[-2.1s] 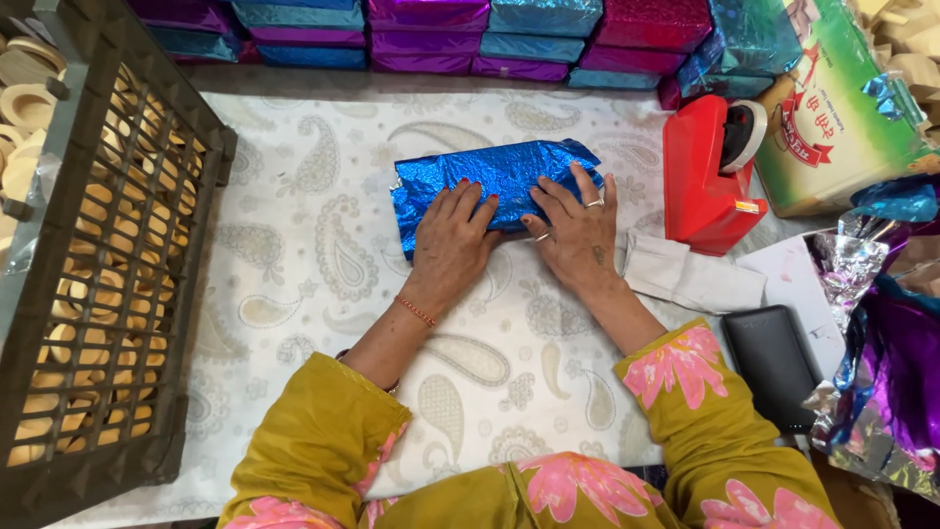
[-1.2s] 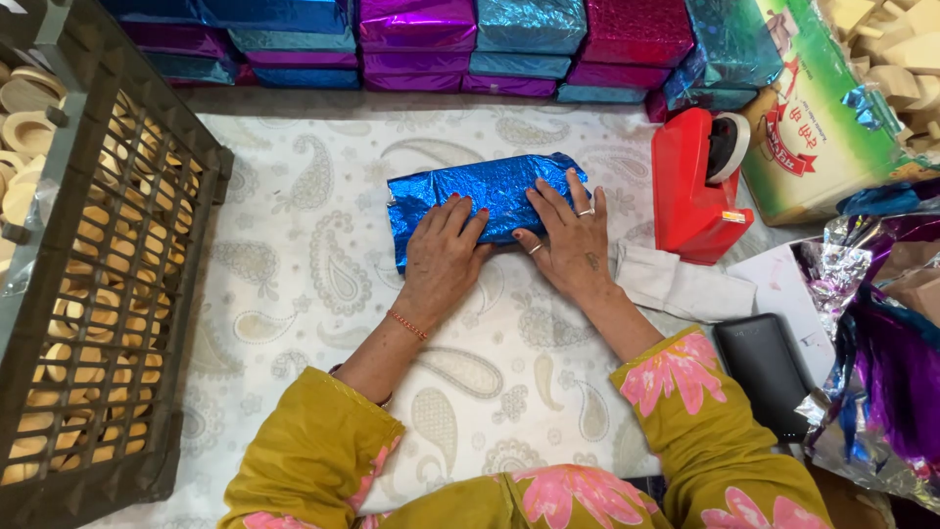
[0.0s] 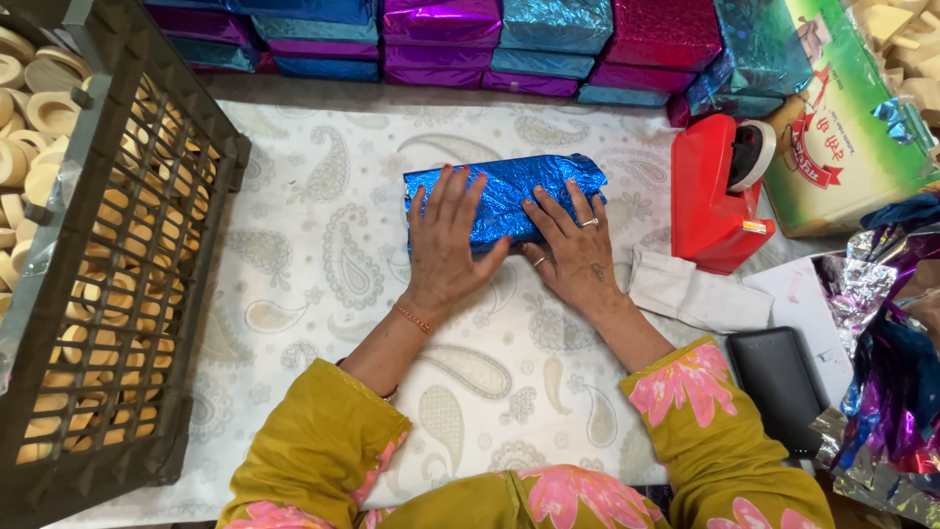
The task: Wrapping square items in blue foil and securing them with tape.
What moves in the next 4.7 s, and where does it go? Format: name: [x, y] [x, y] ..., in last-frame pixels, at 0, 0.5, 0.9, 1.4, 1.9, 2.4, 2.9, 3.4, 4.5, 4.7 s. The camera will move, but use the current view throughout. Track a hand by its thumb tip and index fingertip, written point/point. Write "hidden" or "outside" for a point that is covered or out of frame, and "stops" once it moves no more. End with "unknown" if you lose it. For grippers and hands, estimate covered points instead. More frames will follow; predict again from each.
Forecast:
left hand: [505, 240]/[480, 175] [505, 244]/[491, 205] [505, 244]/[492, 202] [507, 246]/[495, 202] [508, 243]/[499, 203] [505, 241]/[499, 207] [499, 245]/[487, 204] [544, 232]/[538, 187] [544, 232]/[542, 192] [543, 228]/[538, 173]
right hand: [523, 251]/[526, 202] [530, 237]/[540, 208] [559, 215]/[564, 209] [538, 227]/[562, 183] [527, 231]/[548, 178] [550, 219]/[563, 204] [542, 222]/[568, 176] [576, 205]/[580, 171] [579, 218]/[566, 180] [577, 229]/[556, 197]

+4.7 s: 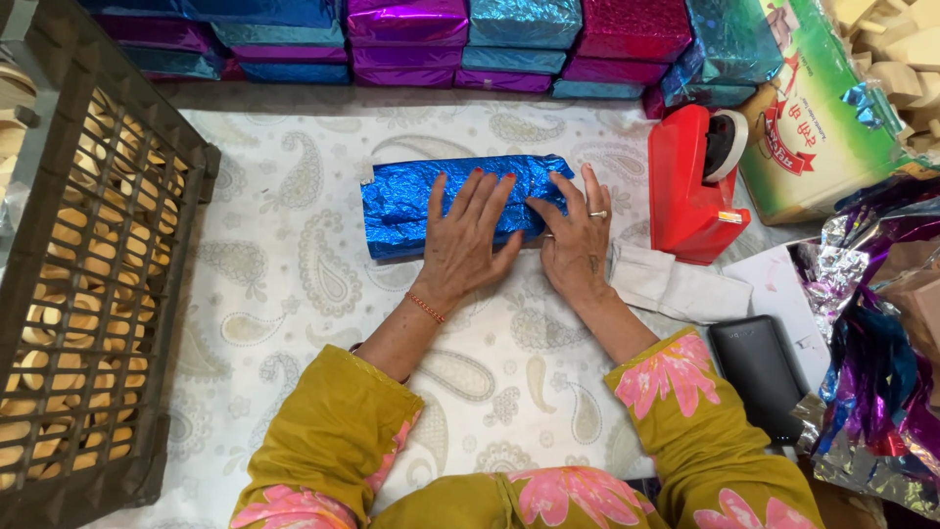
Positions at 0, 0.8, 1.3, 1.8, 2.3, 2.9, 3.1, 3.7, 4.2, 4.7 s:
box wrapped in blue foil: [467, 203] [466, 204] [469, 206] [471, 205] [484, 219] [500, 222] [507, 211] [552, 221] [517, 212] [519, 214]
left hand: [517, 232]/[508, 177] [515, 235]/[504, 210] [385, 151]/[380, 141] [437, 199]/[424, 176] [455, 188]/[428, 192] [484, 212]/[453, 190] [493, 221]/[443, 146] [474, 221]/[497, 145] [508, 229]/[480, 145] [517, 222]/[502, 174]
right hand: [553, 231]/[529, 201] [552, 231]/[525, 198] [551, 221]/[538, 196] [504, 241]/[510, 212] [539, 216]/[559, 178] [531, 211]/[544, 195] [532, 213]/[554, 175] [548, 227]/[601, 178] [521, 228]/[555, 184] [528, 218]/[542, 195]

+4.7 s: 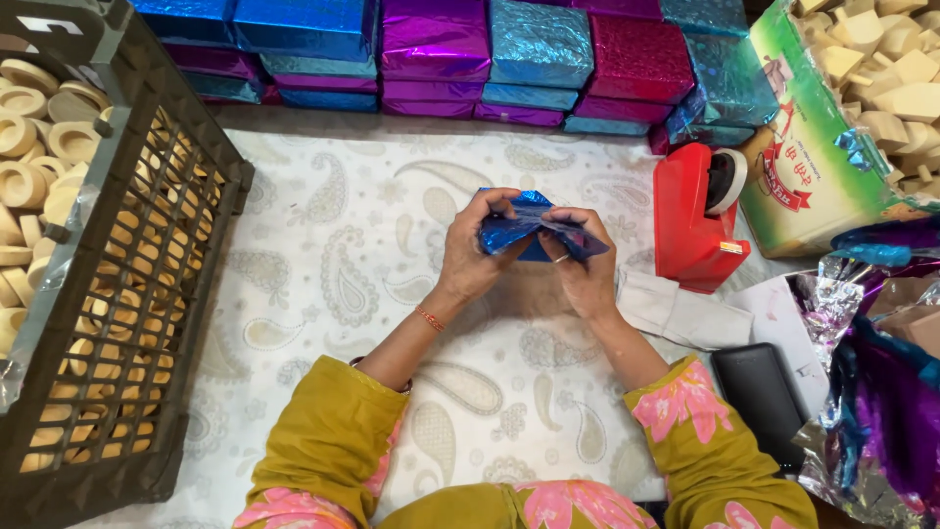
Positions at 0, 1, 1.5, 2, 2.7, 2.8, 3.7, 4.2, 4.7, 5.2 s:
box wrapped in blue foil: [532, 232] [528, 236] [528, 236] [526, 230] [518, 218] [513, 216] [521, 184] [525, 176] [524, 170] [532, 164]
left hand: [530, 240]/[517, 194] [521, 245]/[508, 215] [517, 224]/[503, 202] [517, 225]/[501, 196] [505, 233]/[488, 201] [504, 248]/[489, 202] [447, 226]/[469, 185] [500, 240]/[525, 190] [501, 239]/[531, 186] [512, 198]/[541, 177]
right hand: [540, 237]/[554, 216] [539, 241]/[551, 228] [540, 235]/[555, 213] [519, 276]/[521, 267] [522, 261]/[519, 228] [517, 268]/[519, 230] [536, 255]/[531, 240] [551, 243]/[549, 225] [553, 236]/[553, 213] [570, 224]/[569, 199]

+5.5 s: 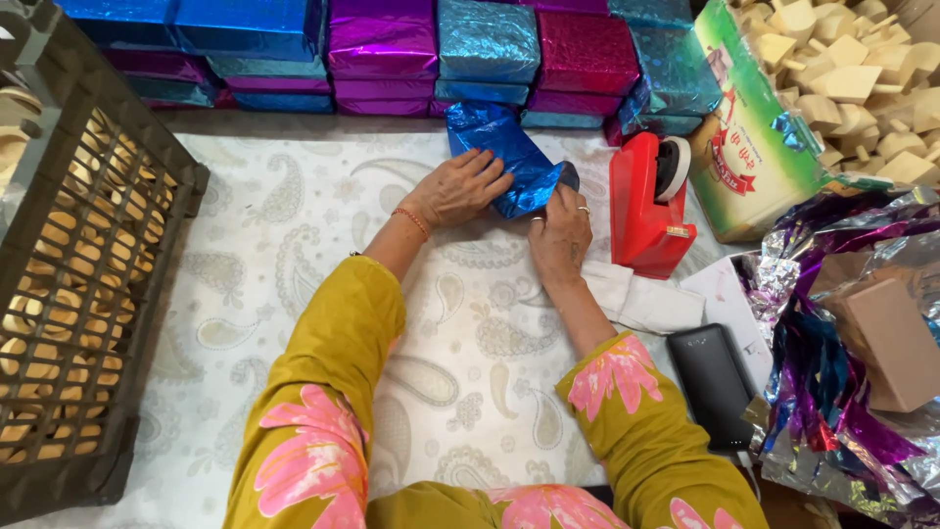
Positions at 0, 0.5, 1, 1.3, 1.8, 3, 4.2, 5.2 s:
box wrapped in blue foil: [504, 162] [487, 220] [452, 246] [462, 225] [461, 227] [456, 234] stops
left hand: [490, 196]/[510, 173] [461, 259]/[464, 209] [446, 246]/[428, 204] [438, 217]/[432, 199] [440, 219]/[434, 202] [439, 208]/[434, 204] [449, 222]/[435, 196] [469, 232]/[446, 207]
right hand: [544, 216]/[543, 189] [510, 212]/[509, 198] [457, 244]/[452, 229] [514, 209]/[519, 186] [479, 228]/[519, 183] [453, 253]/[457, 222] [486, 241]/[491, 234] [481, 242]/[472, 232]

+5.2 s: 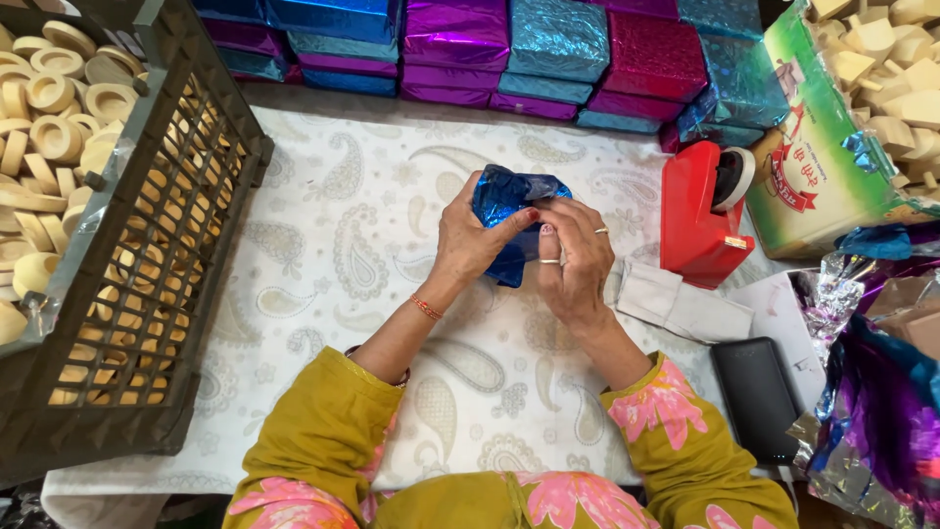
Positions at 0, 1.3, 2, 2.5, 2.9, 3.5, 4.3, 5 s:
left hand: [535, 214]/[511, 189] [528, 212]/[502, 179] [508, 207]/[498, 205] [471, 192]/[461, 168] [510, 204]/[495, 171] [511, 208]/[515, 195] [512, 221]/[519, 206] [506, 224]/[523, 212]
right hand: [548, 223]/[540, 212] [540, 206]/[552, 167] [534, 201]/[536, 183] [532, 202]/[533, 187] [531, 202]/[533, 190] [529, 206]/[533, 193] [541, 225]/[538, 209] [533, 250]/[537, 216]

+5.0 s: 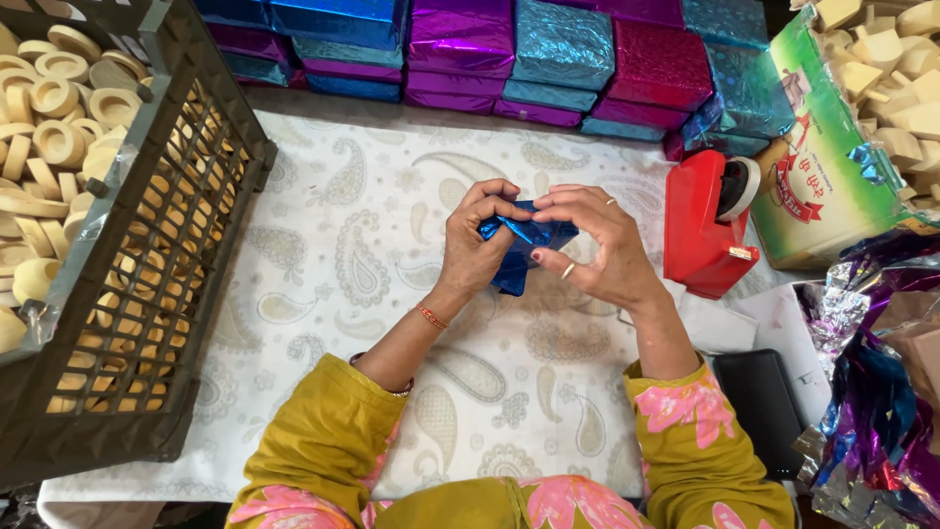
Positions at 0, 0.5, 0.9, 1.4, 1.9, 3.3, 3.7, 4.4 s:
left hand: [509, 228]/[526, 217] [513, 223]/[520, 213] [513, 236]/[531, 218] [509, 235]/[522, 230] [515, 228]/[517, 203] [512, 221]/[514, 219] [516, 225]/[512, 204] [534, 247]/[523, 190]
right hand: [535, 255]/[540, 221] [552, 229]/[550, 211] [556, 218]/[556, 220] [547, 238]/[548, 232] [538, 228]/[542, 210] [543, 227]/[550, 220] [547, 215]/[548, 212] [549, 218]/[552, 221]

